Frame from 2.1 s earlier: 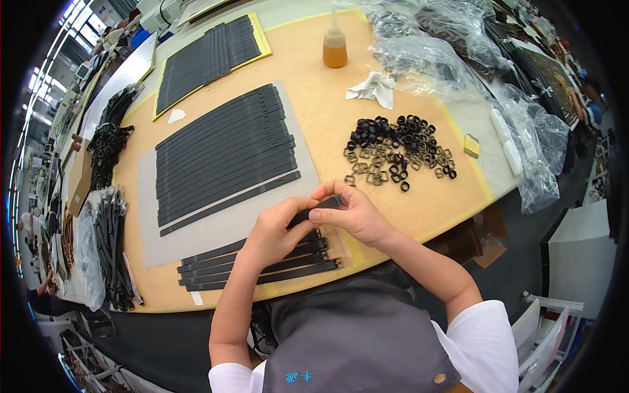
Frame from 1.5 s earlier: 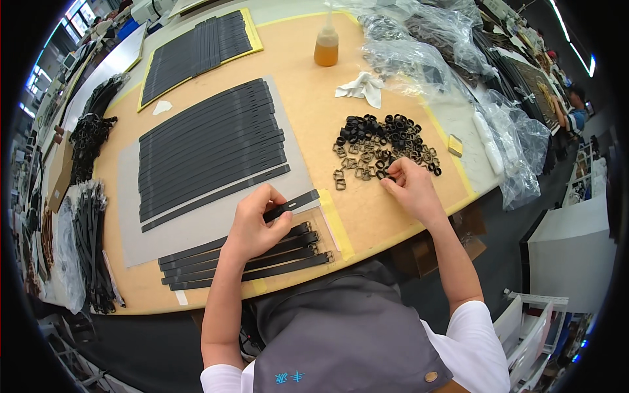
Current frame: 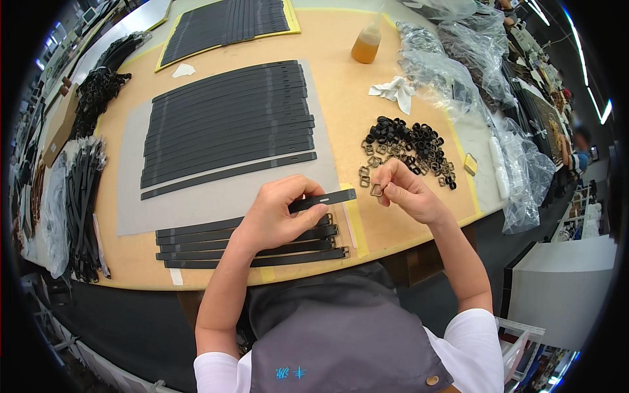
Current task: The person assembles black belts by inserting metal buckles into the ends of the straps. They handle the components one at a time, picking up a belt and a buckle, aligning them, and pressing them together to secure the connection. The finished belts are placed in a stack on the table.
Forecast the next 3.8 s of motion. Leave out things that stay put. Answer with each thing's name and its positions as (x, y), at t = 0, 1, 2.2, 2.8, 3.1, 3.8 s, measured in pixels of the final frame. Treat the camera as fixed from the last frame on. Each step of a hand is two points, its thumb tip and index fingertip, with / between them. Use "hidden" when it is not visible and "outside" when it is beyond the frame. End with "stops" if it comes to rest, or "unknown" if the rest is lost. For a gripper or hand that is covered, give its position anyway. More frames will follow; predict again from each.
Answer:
black belt strap: (255, 217) (244, 223) (250, 221) (246, 224) stops
metal buckle: (377, 190) (328, 215) (328, 201) (340, 212) stops
left hand: (322, 206)/(317, 196) (322, 224)/(318, 216) (314, 215)/(310, 201) (320, 228)/(317, 209) (313, 225)/(310, 209) (315, 224)/(312, 211)
right hand: (387, 186)/(386, 186) (330, 219)/(330, 210) (350, 200)/(337, 192) (326, 216)/(326, 217) stops

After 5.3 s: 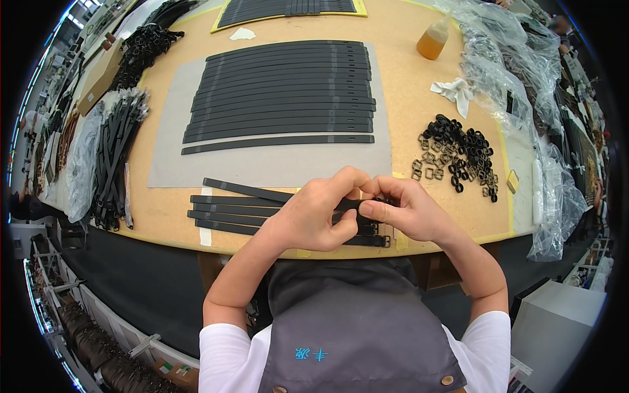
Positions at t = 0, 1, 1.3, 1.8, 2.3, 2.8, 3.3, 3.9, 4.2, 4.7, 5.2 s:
black belt strap: (277, 141) (279, 146) (282, 153) (286, 157) (284, 159) (282, 160) (281, 168) (280, 168) (279, 168) (282, 169) (287, 172)
metal buckle: (389, 201) (377, 191) stops
metal buckle: hidden hidden hidden hidden hidden hidden hidden (416, 176) (414, 175) (407, 189) (407, 191)
black keeper loop: hidden hidden hidden hidden (434, 133) (385, 155) (345, 160) (343, 162) (340, 161) (340, 164) (344, 169)
left hand: (351, 215)/(364, 190) (323, 177)/(324, 170) (337, 165)/(341, 157) (346, 161)/(347, 150) (351, 165)/(349, 151) (351, 164)/(350, 151) (352, 168)/(354, 151) (348, 170)/(351, 155) (344, 170)/(347, 156) (342, 172)/(344, 161) (344, 176)/(348, 164)
right hand: (364, 207)/(367, 207) (356, 159)/(365, 154) (384, 149)/(391, 149) (440, 130)/(442, 126) (430, 131)/(436, 131) (395, 143)/(379, 142) (374, 145)/(368, 156) (430, 168)/(433, 160) (416, 182)/(420, 174) (430, 189)/(430, 181) (412, 195)/(416, 190)

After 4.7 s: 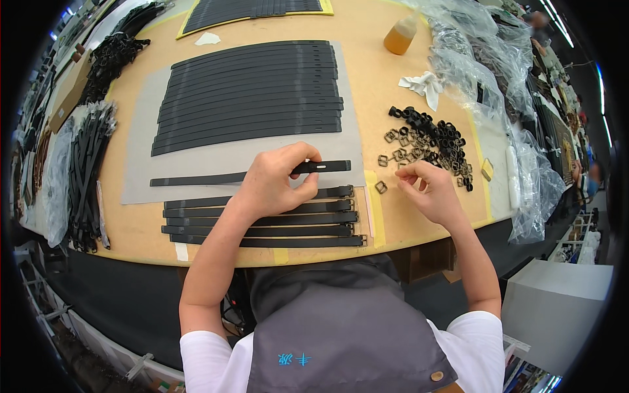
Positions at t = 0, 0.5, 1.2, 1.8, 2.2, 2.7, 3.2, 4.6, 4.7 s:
black belt strap: (251, 177) (256, 179) (254, 179) (254, 185) (256, 192) (253, 192) (253, 179) (252, 192) (251, 193)
metal buckle: (380, 187) (380, 188) (361, 169) (336, 180) (338, 187) (341, 186) (347, 185) (345, 189) (344, 190)
black keeper loop: (310, 167) (314, 171) (321, 171) (325, 180) (327, 186) (325, 186) (329, 185) hidden hidden
left hand: (313, 175)/(314, 163) (314, 178)/(318, 166) (332, 178)/(322, 167) (334, 190)/(325, 173) (330, 196)/(328, 179) (331, 195)/(328, 180) (333, 198)/(330, 180) (329, 200)/(334, 187) (329, 201)/(334, 188)
right hand: (404, 184)/(403, 177) (386, 192)/(390, 187) (373, 166)/(371, 165) (342, 181)/(341, 168) (340, 185)/(341, 177) (335, 187)/(340, 177) (337, 183)/(336, 185) (334, 193)/(332, 182) (332, 195)/(331, 186)

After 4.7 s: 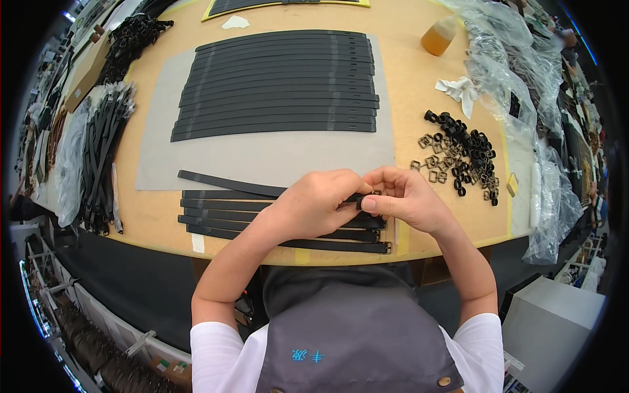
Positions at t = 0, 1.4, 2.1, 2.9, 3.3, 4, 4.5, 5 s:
black belt strap: (272, 128) (272, 128) (272, 128) (272, 128) (272, 128) (271, 149) (288, 151) (293, 161)
black keeper loop: hidden hidden hidden hidden hidden hidden (440, 118) (399, 159)
left hand: (359, 205)/(365, 192) (354, 202)/(354, 187) (358, 203)/(361, 189) (352, 207)/(351, 194) (273, 217)/(269, 206) (306, 186)/(307, 173) (356, 162)/(355, 148) (365, 168)/(367, 150)
right hand: (363, 201)/(362, 189) (365, 192)/(369, 195) (365, 194)/(371, 195) (369, 200)/(379, 212) (361, 205)/(380, 208) (351, 178)/(356, 171) (436, 121)/(444, 118) (411, 158)/(403, 149)

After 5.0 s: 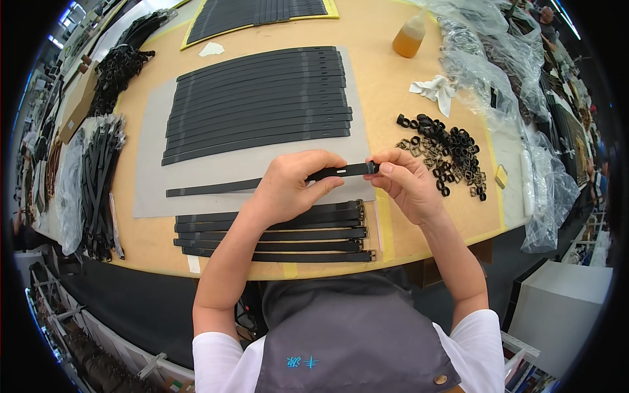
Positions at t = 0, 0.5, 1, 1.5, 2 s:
black belt strap: (270, 182) (278, 194) (274, 191) (270, 192) (266, 195)
metal buckle: hidden (411, 167) (409, 167) (396, 182) (377, 192)
black keeper loop: (372, 168) (342, 187) (335, 176) (335, 181) (333, 186)
left hand: (339, 182)/(339, 164) (342, 196)/(342, 175) (339, 187)/(339, 168) (343, 193)/(339, 175) (340, 196)/(335, 185)
right hand: (384, 167)/(375, 158) (351, 187)/(350, 169) (415, 171)/(408, 160) (395, 176)/(389, 176) (387, 188)/(378, 190)

